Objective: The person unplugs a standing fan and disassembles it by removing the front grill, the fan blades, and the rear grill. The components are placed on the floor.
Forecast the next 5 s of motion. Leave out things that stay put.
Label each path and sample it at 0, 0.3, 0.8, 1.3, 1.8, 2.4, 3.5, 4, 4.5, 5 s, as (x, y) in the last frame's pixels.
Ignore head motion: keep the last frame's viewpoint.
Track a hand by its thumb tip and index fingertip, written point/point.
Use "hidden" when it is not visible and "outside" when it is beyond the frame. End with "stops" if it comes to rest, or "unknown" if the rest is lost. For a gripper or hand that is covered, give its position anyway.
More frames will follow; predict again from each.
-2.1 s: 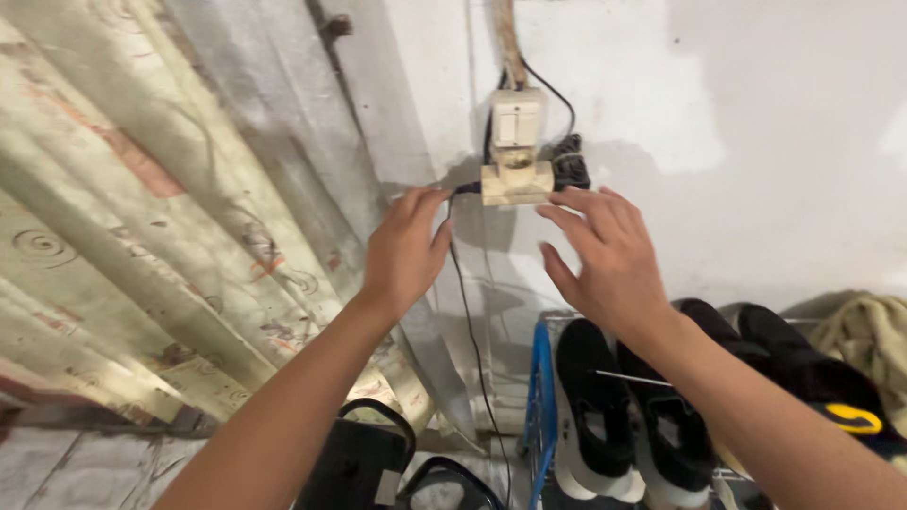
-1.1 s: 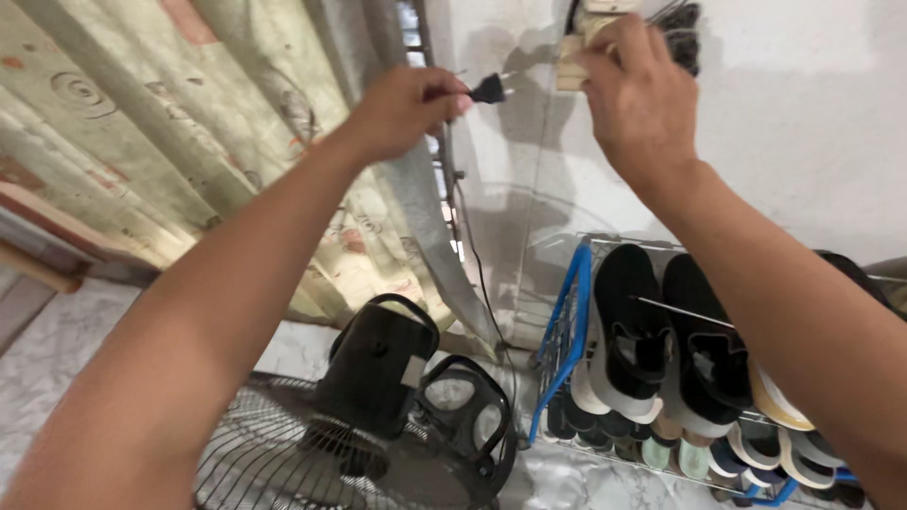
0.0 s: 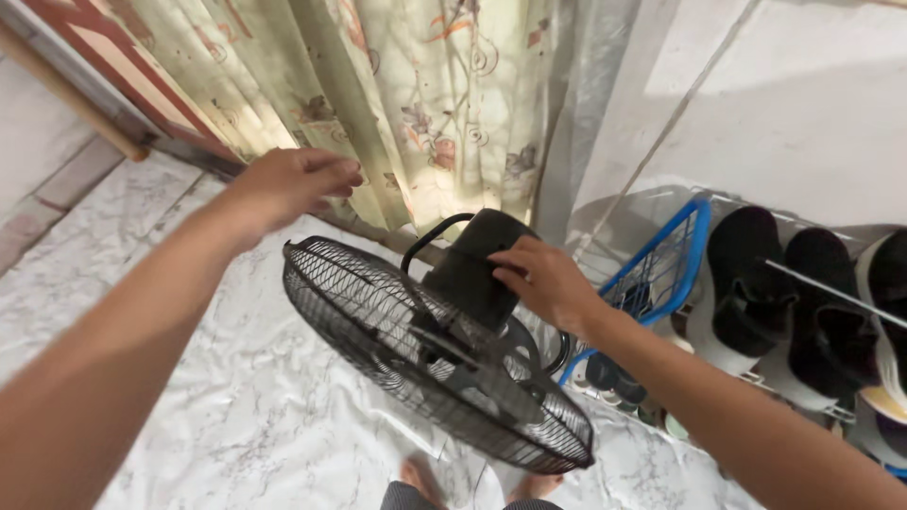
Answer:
black power plug with cord: (458, 185) (377, 247) hidden hidden hidden hidden hidden hidden hidden hidden
black standing fan: (461, 305) (450, 300) (403, 296) (396, 290) (400, 261) (386, 248) (454, 269) (440, 268) (443, 276) (424, 269)
round wire front grill: (422, 375) (422, 375) (415, 338) (418, 319) (431, 318) (423, 315) (478, 334) (470, 328) (472, 336) (458, 336)
left hand: (349, 168)/(354, 174) (306, 228)/(335, 203) (279, 277)/(292, 226) (288, 253)/(294, 207) (303, 248)/(326, 212) (305, 248)/(313, 220) (390, 298)/(405, 278) (380, 288)/(386, 271) (379, 294)/(382, 275) (352, 255)/(363, 247)
right hand: (498, 274)/(493, 258) (519, 264)/(521, 251) (402, 380)/(433, 336) (340, 317)/(372, 286) (319, 314)/(354, 219) (295, 287)/(309, 205) (320, 285)/(327, 208) (330, 292)/(334, 220) (339, 303)/(345, 237) (325, 293)/(334, 221)

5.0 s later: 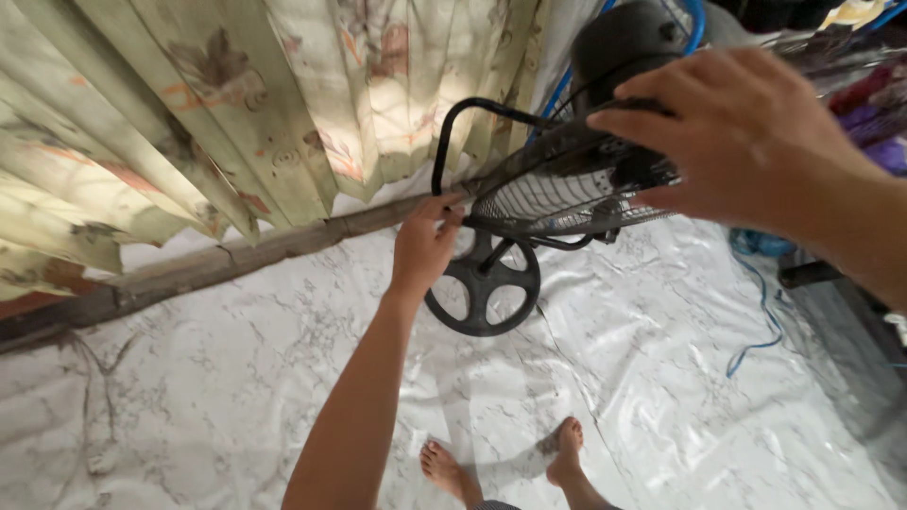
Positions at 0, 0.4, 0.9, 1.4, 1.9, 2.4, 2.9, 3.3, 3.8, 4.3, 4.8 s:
black standing fan: (595, 135) (637, 102) (697, 103) (905, 147) (906, 126) (877, 106) (876, 111) (875, 109) outside (893, 91) (895, 90)
round wire front grill: (638, 177) (708, 156) (732, 171) (784, 196) (700, 176) (772, 155) (764, 159) (836, 162) (647, 175) (685, 169) (680, 169)
left hand: (462, 213)/(460, 197) (564, 165)/(552, 129) (542, 166)/(524, 137) (844, 224)/outside (880, 189)/outside (835, 173)/(896, 58) (837, 171)/(901, 59) (840, 176)/(902, 65) (887, 172)/outside (847, 160)/(893, 41) (843, 155)/(905, 48)
right hand: (641, 200)/(597, 110) (639, 198)/(597, 107) (637, 205)/(613, 103) outside (753, 197)/(750, 171) (824, 154)/(818, 129) (812, 142)/(803, 137) (736, 174)/(729, 148) (668, 204)/(655, 190) (683, 214)/(682, 190) (671, 220)/(676, 198)

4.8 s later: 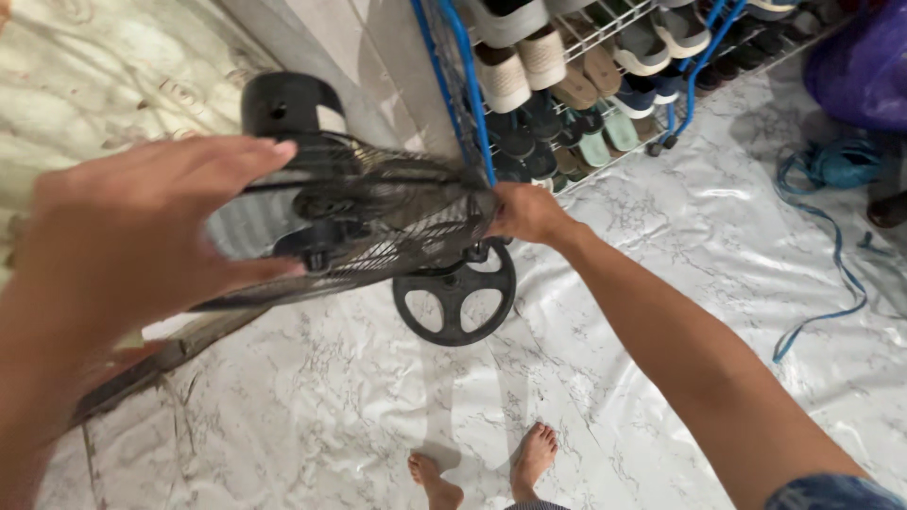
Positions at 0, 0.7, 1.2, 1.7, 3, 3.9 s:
black standing fan: (323, 181) (330, 205) (323, 188) (311, 189) (248, 211) (248, 211)
round wire front grill: (319, 248) (325, 267) (354, 242) (341, 240) (168, 312) (200, 312)
left hand: (298, 264)/(277, 152) (329, 270)/(233, 157) (163, 308)/(205, 278) (178, 297)/(199, 271) (137, 325)/(60, 294) (102, 262)/(118, 226)
right hand: (484, 235)/(497, 206) (496, 201)/(527, 160) (527, 184)/(535, 165) (497, 187)/(497, 171) (227, 310)/(174, 257) (226, 291)/(216, 256)

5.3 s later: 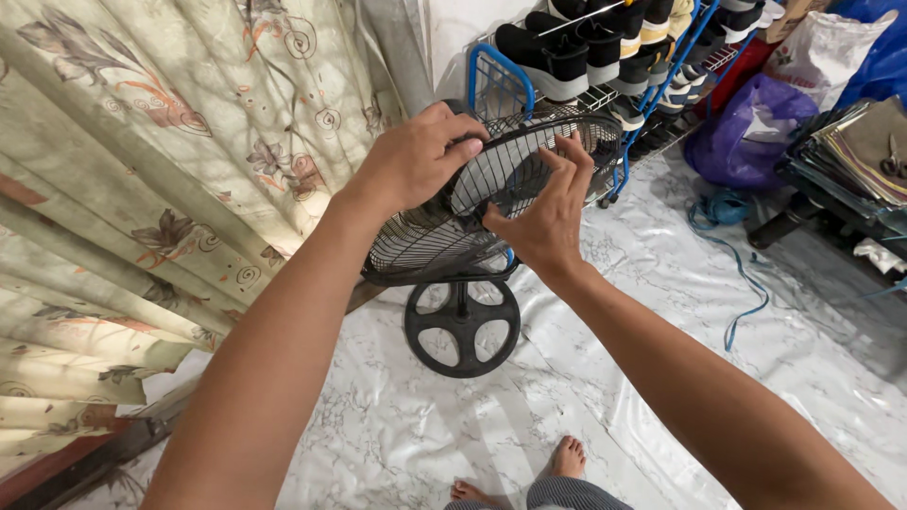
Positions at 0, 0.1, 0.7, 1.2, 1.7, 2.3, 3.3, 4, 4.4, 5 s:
round wire front grill: (489, 210) (490, 211) (484, 207) (483, 218) (503, 229) (489, 227) (533, 251) (616, 319) (632, 343) (661, 431)
left hand: (478, 145)/(479, 135) (480, 141)/(481, 132) (472, 142)/(474, 129) (479, 154)/(479, 140) (483, 158)/(477, 121) (451, 235)/(421, 231) (438, 254)/(435, 265) (590, 265)/(586, 285) (644, 303)/(644, 321) (626, 382)/(617, 386)
right hand: (494, 204)/(544, 151) (493, 202)/(546, 151) (497, 208)/(546, 153) (495, 213)/(546, 163) (513, 232)/(570, 182) (526, 227)/(577, 152) (608, 241)/(628, 191) (651, 372)/(656, 342) (689, 426)/(687, 370) (748, 433)/(738, 427)

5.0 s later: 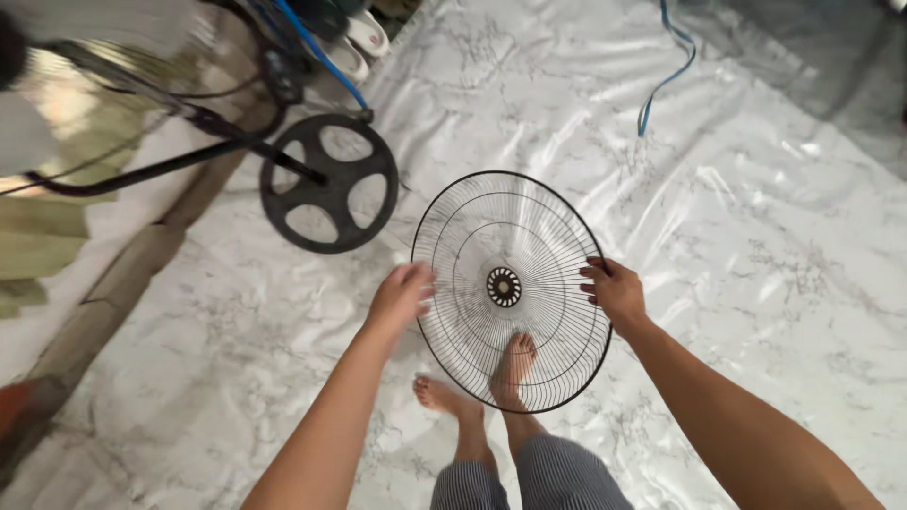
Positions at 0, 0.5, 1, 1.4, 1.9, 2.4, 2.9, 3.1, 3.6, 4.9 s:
round wire front grill: (507, 289) (505, 245) (497, 240) (492, 262) stops
grey three-blade fan propeller: (21, 64) (21, 64) (21, 64) (21, 64) (21, 64) (21, 64) (18, 126) (21, 127) (34, 129) (40, 136)
black blade lock nut: outside outside outside outside outside outside (31, 159) (27, 161) (64, 159) (64, 167)
left hand: (423, 269)/(428, 269) (419, 321)/(416, 317) (430, 314)/(427, 311) (445, 326)/(442, 317) (322, 342)/(320, 321) outside outside outside outside outside
right hand: (590, 271)/(586, 264) (575, 247)/(572, 243) (575, 254)/(587, 253) (543, 291)/(543, 274) (381, 298)/(372, 274) (86, 205)/(123, 183) (73, 166)/(121, 188) (74, 172)/(132, 190) (110, 154)/(139, 181) (102, 162)/(141, 177)

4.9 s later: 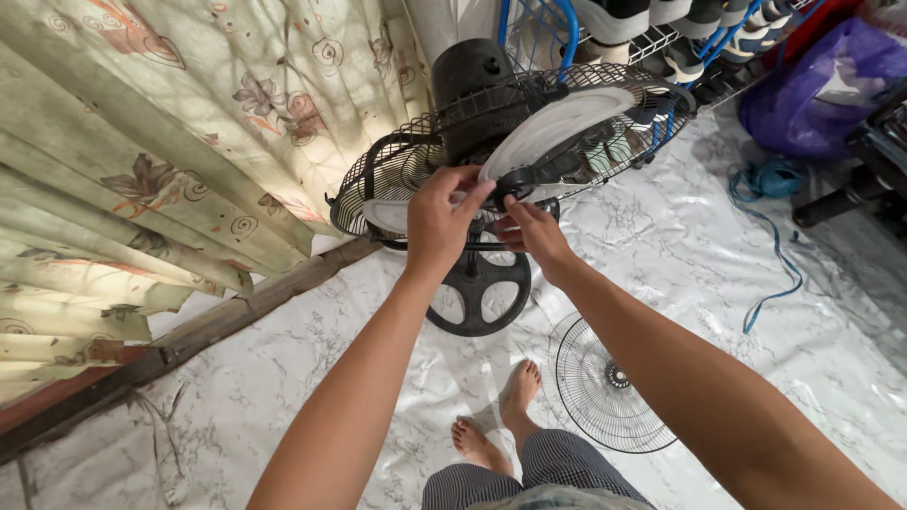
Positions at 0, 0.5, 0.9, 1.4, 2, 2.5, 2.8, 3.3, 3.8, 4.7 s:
left hand: (488, 183)/(479, 171) (453, 193)/(447, 192) (438, 223)/(446, 227) (490, 183)/(471, 177) (427, 208)/(431, 212) (464, 189)/(455, 191) (443, 201)/(445, 208) (507, 199)/(486, 174) (484, 178)/(475, 177) (489, 199)/(462, 186)
right hand: (512, 198)/(502, 212) (525, 195)/(509, 209) (521, 198)/(504, 213) (516, 202)/(511, 211) (520, 202)/(504, 218) (514, 198)/(502, 213) (509, 199)/(510, 212) (509, 203)/(512, 205) (505, 202)/(512, 211) (514, 202)/(520, 207)

